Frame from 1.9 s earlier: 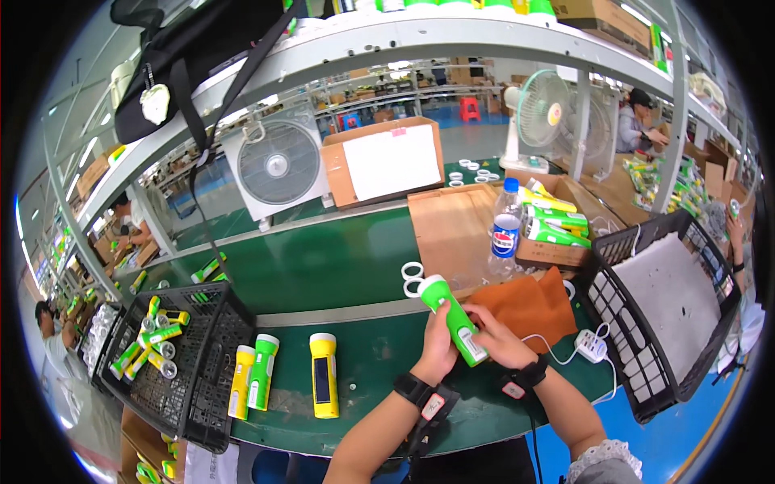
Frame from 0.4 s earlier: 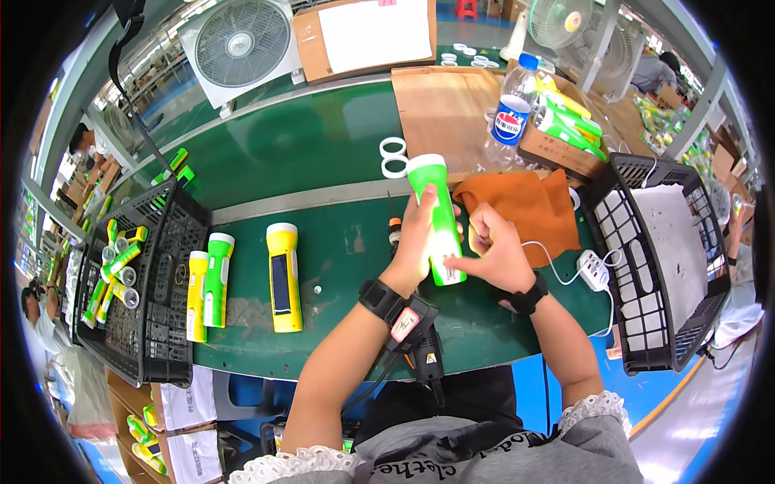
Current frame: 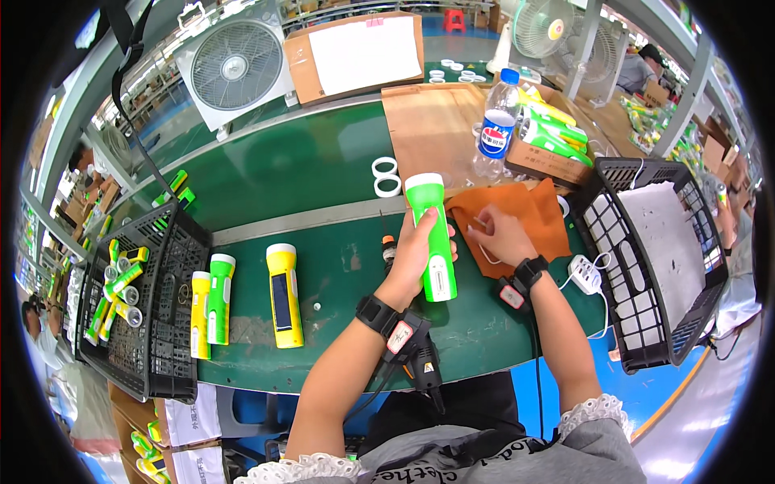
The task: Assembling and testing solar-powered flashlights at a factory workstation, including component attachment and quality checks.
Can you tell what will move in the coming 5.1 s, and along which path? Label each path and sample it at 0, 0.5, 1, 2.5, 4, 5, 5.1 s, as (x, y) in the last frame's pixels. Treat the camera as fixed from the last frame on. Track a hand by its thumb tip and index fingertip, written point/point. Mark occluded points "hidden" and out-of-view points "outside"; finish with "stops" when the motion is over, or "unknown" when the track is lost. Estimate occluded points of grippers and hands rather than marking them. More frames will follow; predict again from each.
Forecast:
green and yellow solar flashlight: (431, 237) (448, 238) (447, 239) (431, 219) (549, 255) (625, 292) (625, 292)
white charging cable: (492, 259) (473, 222) (481, 222) (541, 276) stops
left hand: (433, 207)/(438, 212) (466, 238)/(446, 209) (465, 254)/(448, 209) (425, 215)/(441, 215) (452, 244)/(457, 219) (466, 250)/(467, 254) (465, 237)/(458, 244)
right hand: (473, 231)/(486, 224) (472, 227)/(468, 215) (479, 226)/(479, 220) (462, 261)/(449, 248) (496, 229)/(522, 201) (594, 198)/(592, 197) (531, 210)/(527, 208)

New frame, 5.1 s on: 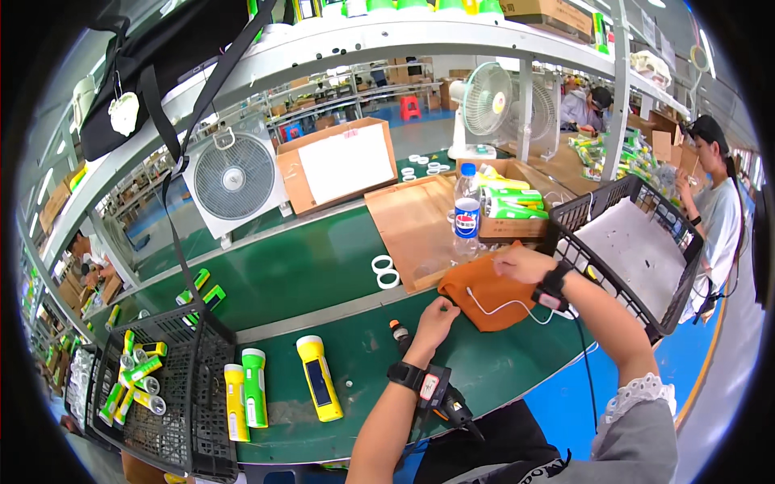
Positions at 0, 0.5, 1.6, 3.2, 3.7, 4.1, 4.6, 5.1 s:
green and yellow solar flashlight: (515, 209) (508, 207) (457, 319) (443, 327) stops
white flashlight lens ring: hidden (493, 208) (437, 298) (466, 292) (476, 287) (497, 294) (499, 304) (495, 296)
left hand: (457, 307)/(453, 314) (462, 311)/(454, 320) (473, 317)/(453, 291) (478, 322)/(456, 288) (481, 321)/(459, 293) (477, 315)/(452, 292) (481, 321)/(456, 292) (462, 318)/(448, 289)
right hand: (505, 271)/(501, 270) (500, 227)/(497, 197) (428, 310)/(438, 286) (467, 318)/(459, 291) (477, 318)/(454, 290) (495, 325)/(474, 296) (499, 326)/(472, 303) (491, 324)/(471, 292)

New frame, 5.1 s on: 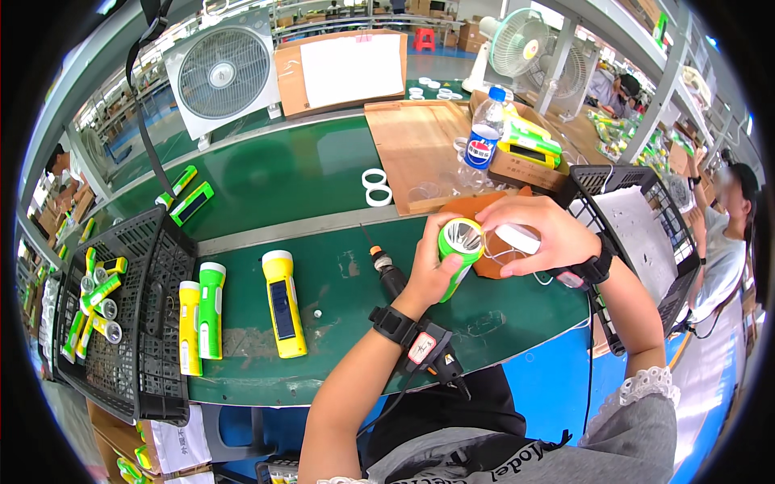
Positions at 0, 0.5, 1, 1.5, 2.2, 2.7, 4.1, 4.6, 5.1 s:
white flashlight lens ring: (517, 238) (517, 244) (495, 227) (489, 228) (513, 212) (469, 224) (465, 235) stops
left hand: (469, 256)/(455, 218) (448, 243)/(467, 228) (447, 247)/(466, 222) (459, 244)/(462, 219) (457, 242)/(454, 221) (486, 261)/(470, 222) stops
right hand: (504, 271)/(490, 226) (505, 281)/(487, 234) (486, 260)/(473, 219) (475, 267)/(458, 220) (501, 214)/(495, 210) (481, 253)/(446, 212) (476, 262)/(457, 230) (466, 251)/(466, 216) (473, 258)/(459, 222)

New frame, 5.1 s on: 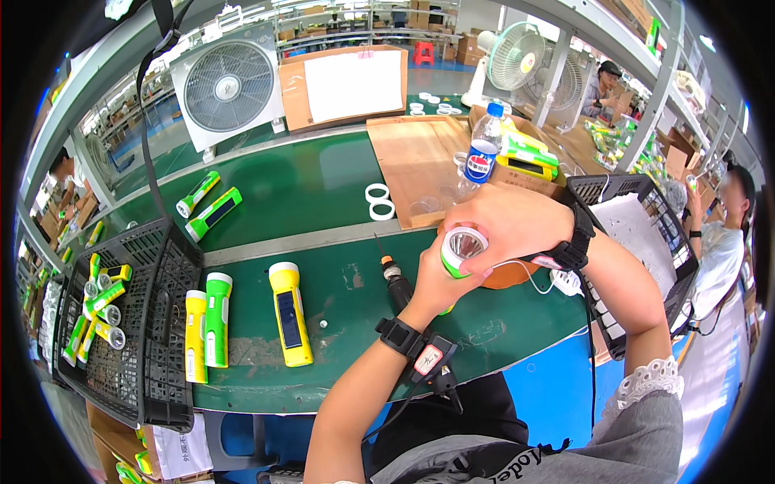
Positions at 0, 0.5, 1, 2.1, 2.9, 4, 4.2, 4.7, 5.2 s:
green and yellow solar flashlight: (455, 266) (456, 266) (455, 266) (458, 266) (452, 269) (453, 275) (452, 272) (429, 269) (433, 260)
white flashlight lens ring: (465, 244) (464, 244) (464, 246) (467, 245) (462, 249) (461, 254) (458, 252) (413, 219) (422, 220)
left hand: (489, 272)/(472, 233) (488, 271)/(473, 234) (489, 272)/(469, 228) (492, 272)/(471, 227) (484, 272)/(466, 231) (483, 274)/(477, 247) (483, 268)/(471, 241) (394, 229)/(428, 225) (436, 238)/(421, 222)
right hand: (473, 268)/(459, 234) (471, 275)/(462, 237) (474, 271)/(467, 234) (478, 269)/(462, 233) (468, 270)/(455, 236) (459, 276)/(445, 250) (450, 269)/(445, 244) (428, 291)/(436, 257) (444, 266)/(459, 230)

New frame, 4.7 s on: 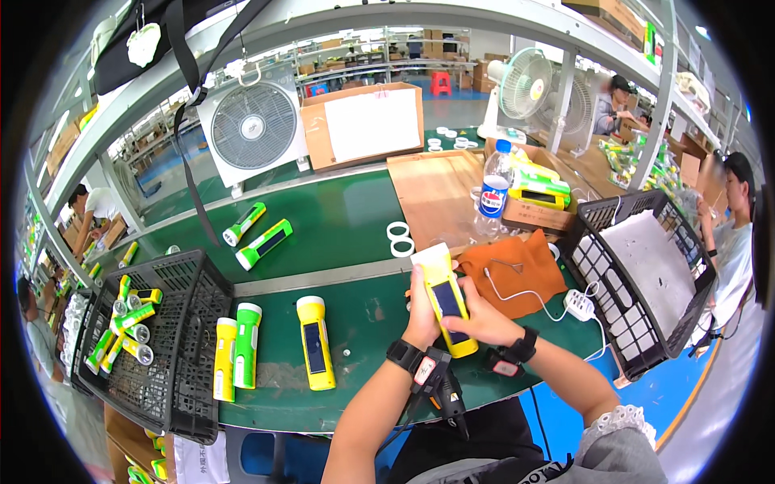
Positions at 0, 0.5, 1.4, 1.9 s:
green and yellow solar flashlight: (446, 300) (448, 292) (464, 302) (466, 304)
white flashlight lens ring: (430, 254) (438, 256) (466, 287) (471, 287)
left hand: (413, 264)/(445, 259) (452, 272)/(438, 256) (490, 302)/(479, 275) (492, 301)/(480, 264)
right hand: (443, 321)/(451, 289) (458, 297)/(472, 263) (461, 297)/(459, 273) (466, 293)/(462, 278)

